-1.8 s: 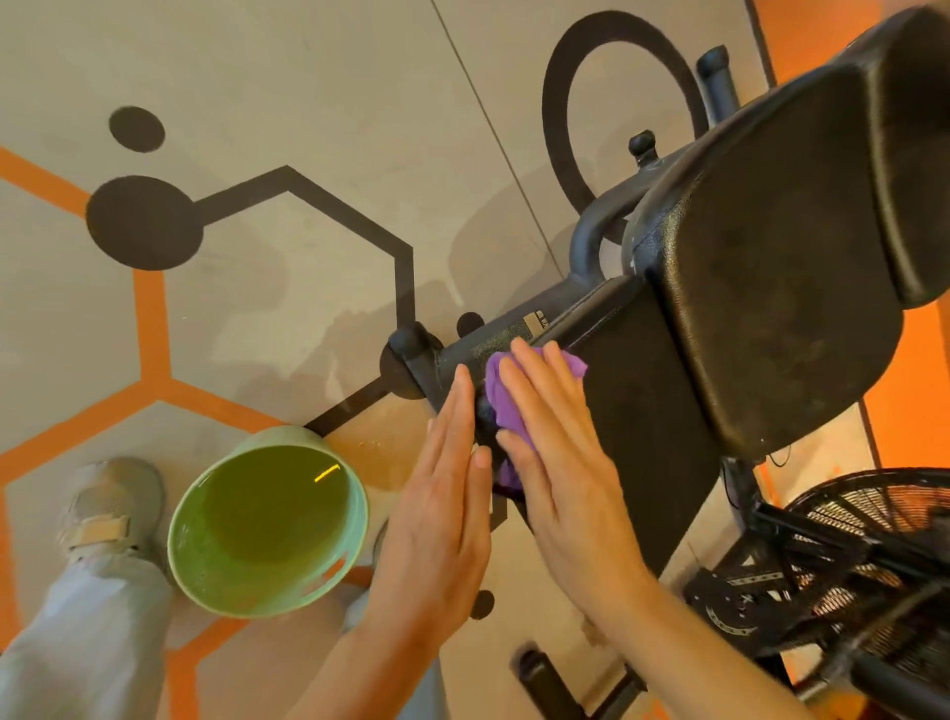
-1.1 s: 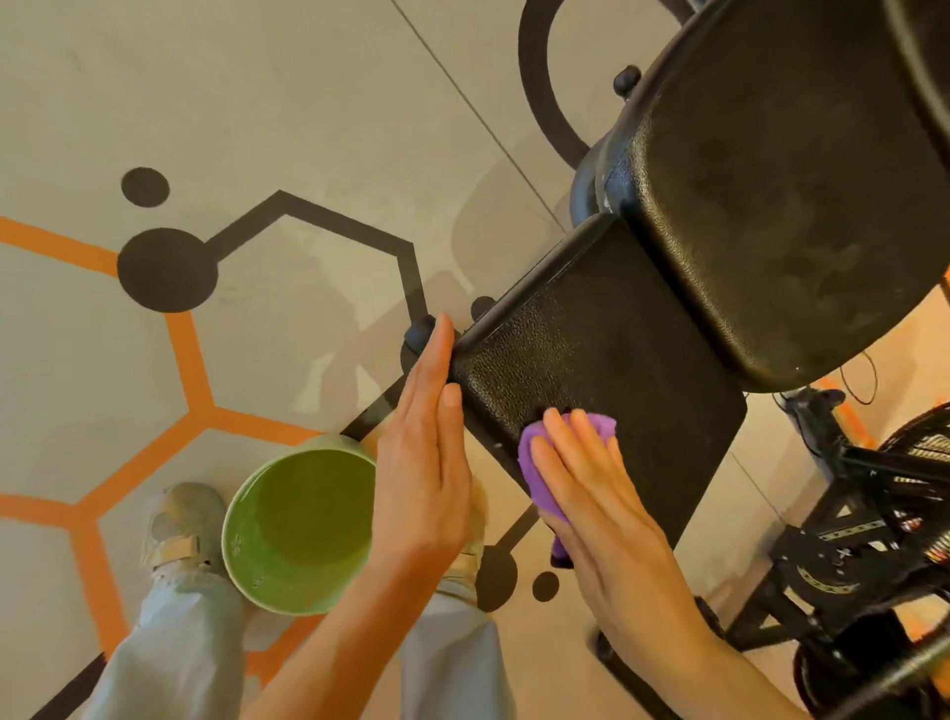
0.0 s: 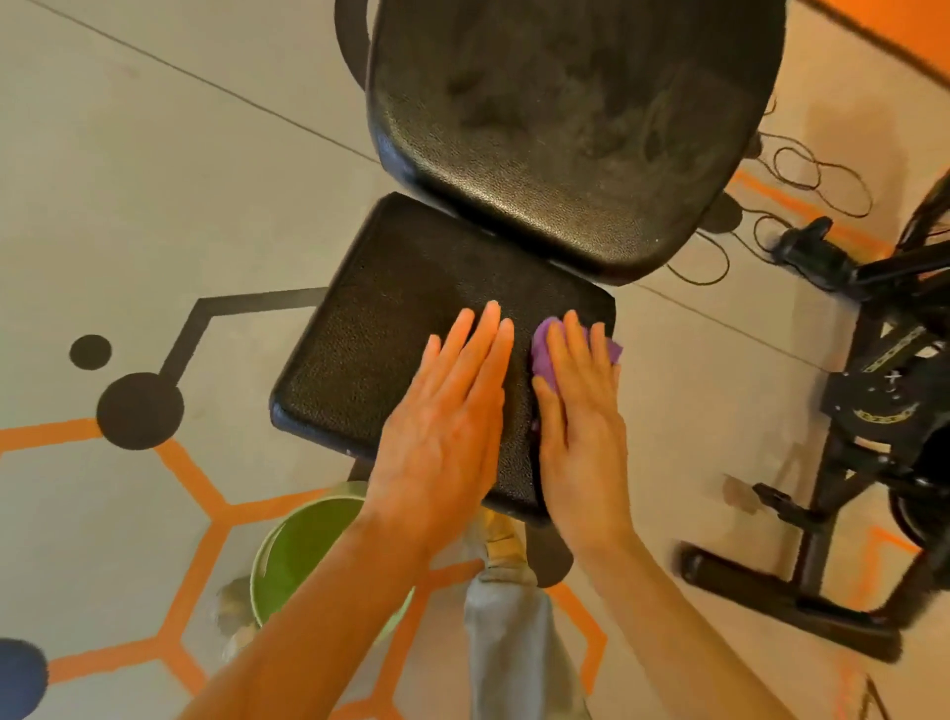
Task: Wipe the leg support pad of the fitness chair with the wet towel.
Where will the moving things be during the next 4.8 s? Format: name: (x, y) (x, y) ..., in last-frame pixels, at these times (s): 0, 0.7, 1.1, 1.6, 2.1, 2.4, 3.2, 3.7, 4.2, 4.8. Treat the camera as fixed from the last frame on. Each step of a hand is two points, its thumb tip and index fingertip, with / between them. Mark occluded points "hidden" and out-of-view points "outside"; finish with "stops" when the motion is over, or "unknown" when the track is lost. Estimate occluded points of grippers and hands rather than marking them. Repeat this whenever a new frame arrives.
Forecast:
purple towel with black trim: (572, 358) (630, 330) (626, 329) (604, 415) (597, 522) (591, 472) (537, 514) (442, 484) (470, 494) (428, 455)
left hand: (490, 393)/(496, 327) (552, 397)/(565, 339) (546, 397)/(561, 340) (555, 392)/(564, 335) (551, 394)/(559, 336) (559, 390)/(573, 331) (345, 438)/(388, 349) (275, 405)/(316, 380) (266, 411)/(309, 351) (275, 383)/(310, 341)
right hand: (547, 378)/(561, 322) (635, 327)/(650, 291) (632, 330)/(635, 296) (599, 419)/(618, 381) (592, 509)/(622, 460) (589, 477)/(614, 429) (520, 519)/(562, 496) (415, 469)/(418, 463) (459, 492)/(443, 483) (386, 456)/(413, 403)

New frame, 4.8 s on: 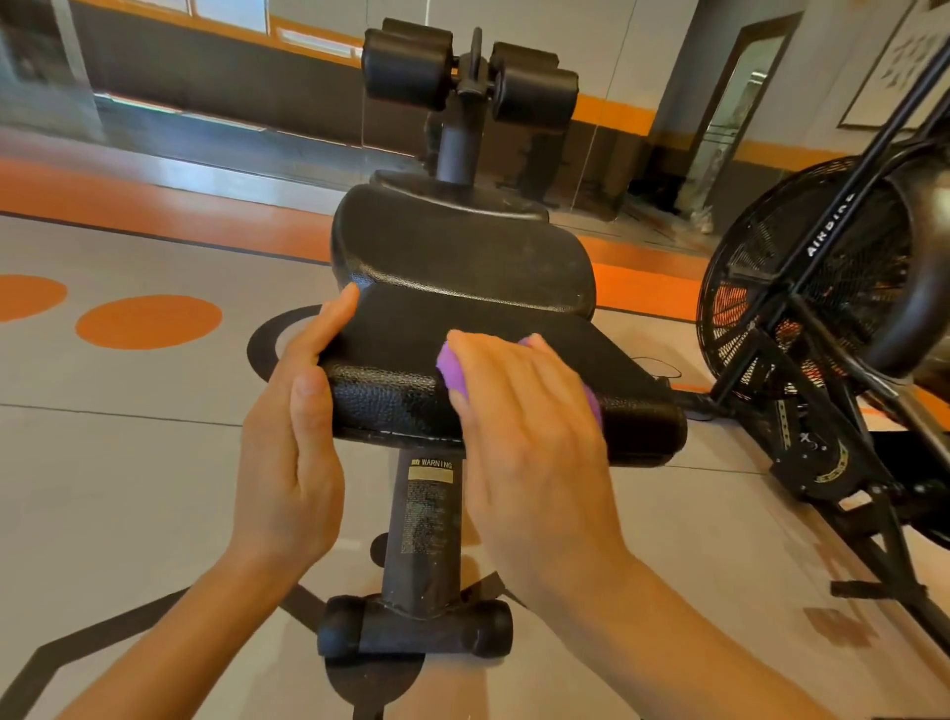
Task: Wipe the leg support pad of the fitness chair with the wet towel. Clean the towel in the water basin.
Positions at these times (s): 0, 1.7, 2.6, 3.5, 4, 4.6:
purple towel with black trim: (512, 386) (544, 431) (656, 447) (749, 325) outside outside
left hand: (305, 363)/(348, 298) (296, 370)/(308, 296) (447, 421)/(460, 347) (612, 280)/(619, 265) (822, 626)/(728, 615) unknown
right hand: (468, 391)/(470, 344) (554, 459)/(497, 424) (648, 500)/(639, 425) (788, 468)/(737, 273) outside/(890, 637) outside

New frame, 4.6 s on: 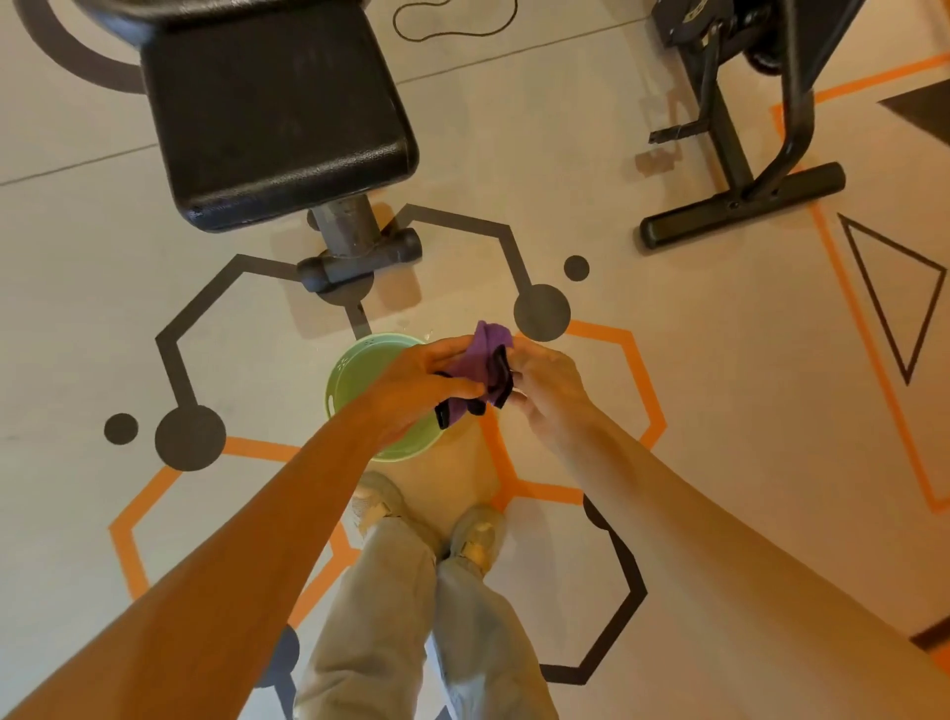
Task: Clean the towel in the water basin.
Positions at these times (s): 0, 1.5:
purple towel with black trim: (478, 373) (446, 384)
left hand: (480, 392)/(491, 350) (401, 378)/(419, 376)
right hand: (502, 361)/(489, 353) (485, 385)/(483, 380)

